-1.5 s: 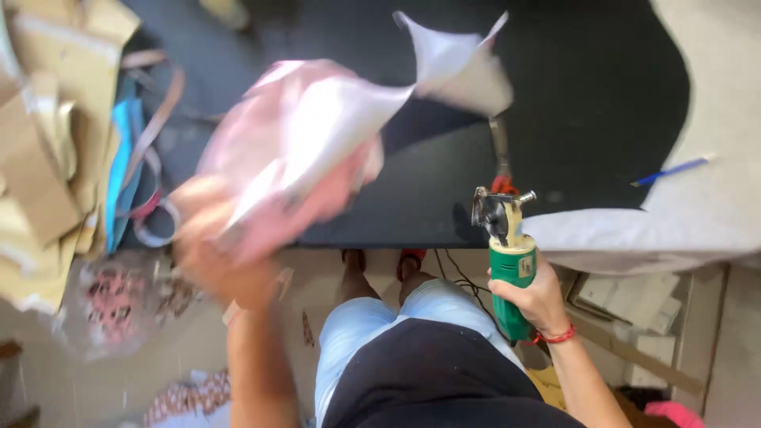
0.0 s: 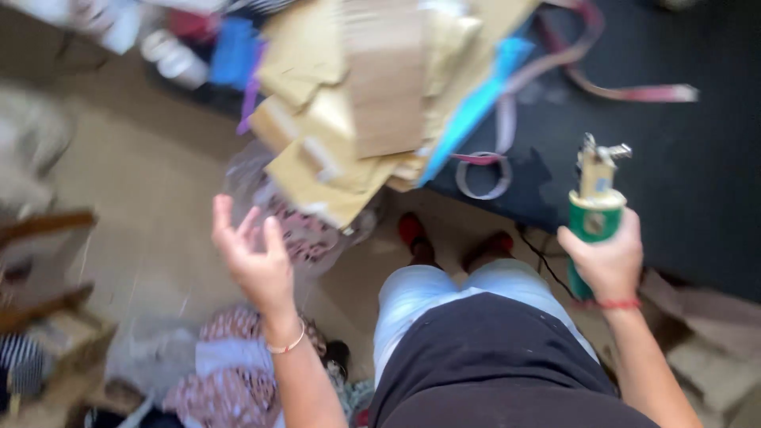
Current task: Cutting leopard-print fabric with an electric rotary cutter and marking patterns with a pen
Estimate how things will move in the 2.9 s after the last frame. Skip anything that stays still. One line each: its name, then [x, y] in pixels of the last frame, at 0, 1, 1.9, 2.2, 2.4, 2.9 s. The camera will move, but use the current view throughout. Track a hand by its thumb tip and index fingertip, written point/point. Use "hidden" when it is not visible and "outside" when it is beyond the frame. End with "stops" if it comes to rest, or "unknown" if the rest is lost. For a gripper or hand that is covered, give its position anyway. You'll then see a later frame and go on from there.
green electric rotary cutter: [594, 216] [587, 172] stops
red-handled scissors: hidden outside [641, 156] stops
blue pen: outside outside outside outside outside [713, 94]
left hand: [270, 223]/[221, 205] [747, 274]/outside outside outside outside outside
right hand: [563, 233]/[600, 214] outside outside outside outside outside

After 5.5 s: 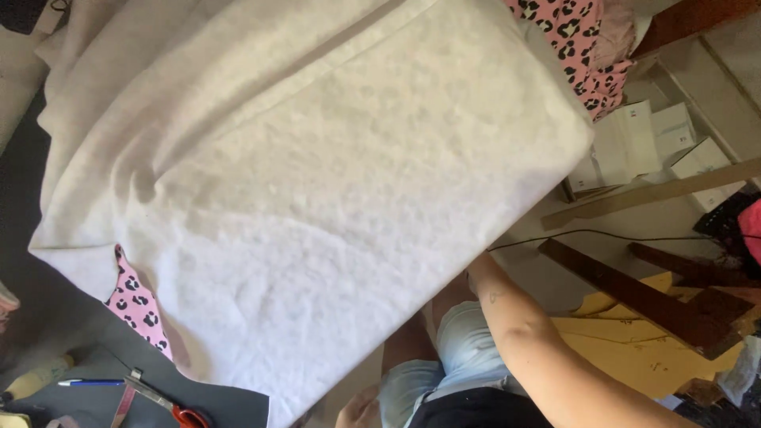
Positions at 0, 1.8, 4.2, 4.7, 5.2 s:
large pink leopard-print fabric with white back: [321, 190] [293, 327] [251, 423] [302, 333] [307, 203]
right hand: [457, 208]/[456, 211] [473, 284]/[442, 278] unknown

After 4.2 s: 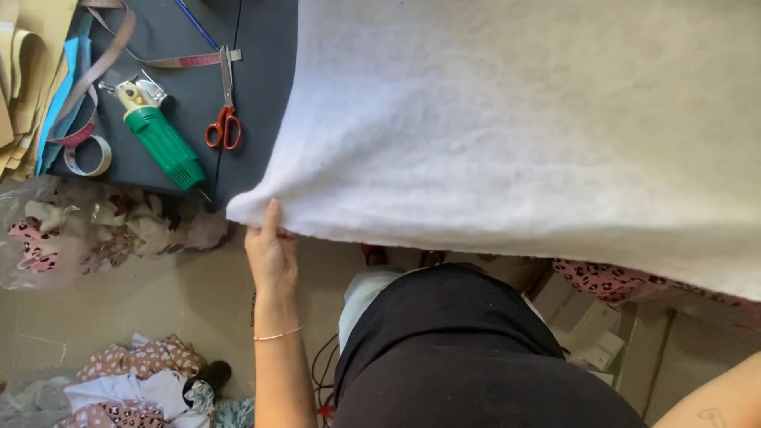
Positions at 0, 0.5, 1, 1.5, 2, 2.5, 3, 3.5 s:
large pink leopard-print fabric with white back: [511, 131] [495, 155] [504, 109] [489, 112] [485, 120] [486, 120] [493, 126] [492, 117]
left hand: [276, 203]/[274, 201] [285, 282]/[290, 290] [278, 82]/[298, 69] [287, 172]/[277, 174] [256, 164]/[250, 178] [292, 157]/[293, 141] [318, 36]/[306, 30] [338, 71]/[331, 49]

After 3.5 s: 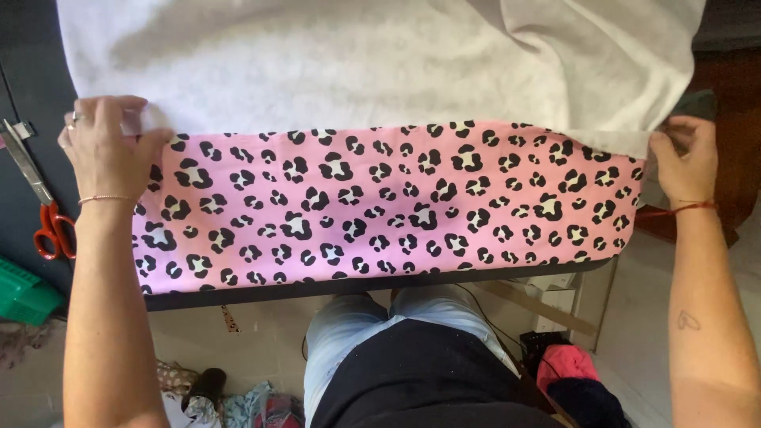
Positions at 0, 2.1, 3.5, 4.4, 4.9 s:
large pink leopard-print fabric with white back: [386, 137] [383, 152] [390, 116] [298, 105] [298, 105]
left hand: [159, 125]/[130, 100] [116, 223]/[71, 194] [314, 222]/[301, 214] outside outside
right hand: [667, 128]/[681, 117] [586, 183]/[598, 177] [463, 181]/[484, 152] [199, 281]/[197, 249] outside

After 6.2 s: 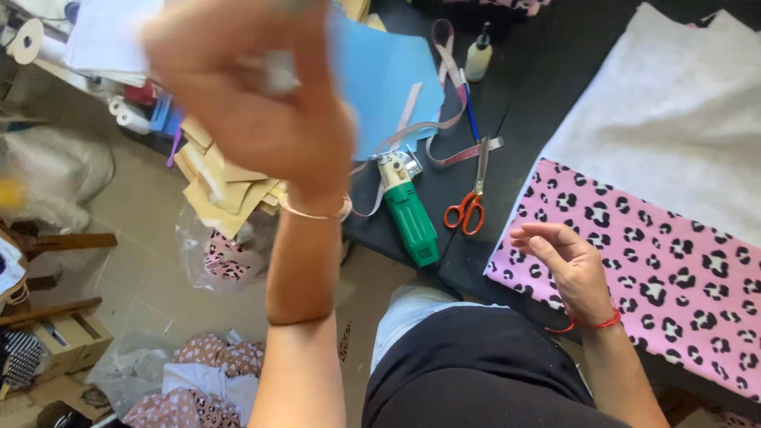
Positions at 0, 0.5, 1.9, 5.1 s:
bright blue bodice pattern piece: [478, 194] [649, 283] [755, 306] outside
left hand: [303, 0]/[271, 28] outside [543, 285]/[531, 289] [702, 301]/[710, 301]
right hand: [533, 242]/[521, 228] outside outside outside

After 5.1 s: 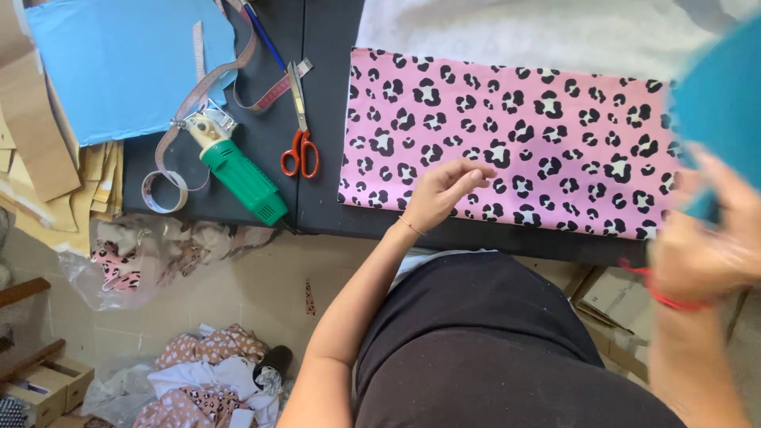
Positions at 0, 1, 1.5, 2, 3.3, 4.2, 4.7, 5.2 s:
bright blue bodice pattern piece: [719, 107] [533, 154] [532, 149] [528, 150] [518, 161] [527, 138] stops
left hand: [482, 172]/[494, 169] [391, 162]/[369, 142] [385, 186]/[383, 171] [381, 187]/[382, 170] [550, 205]/[567, 150] [449, 177]/[427, 142] [333, 185]/[335, 167] [267, 100]/[245, 83]
right hand: [695, 171]/[698, 147] [555, 224]/[578, 181] [556, 224]/[555, 201] [542, 230]/[540, 207] [680, 213]/[710, 212] [528, 130]/[539, 97] [498, 132]/[522, 104] [253, 59]/[260, 43]

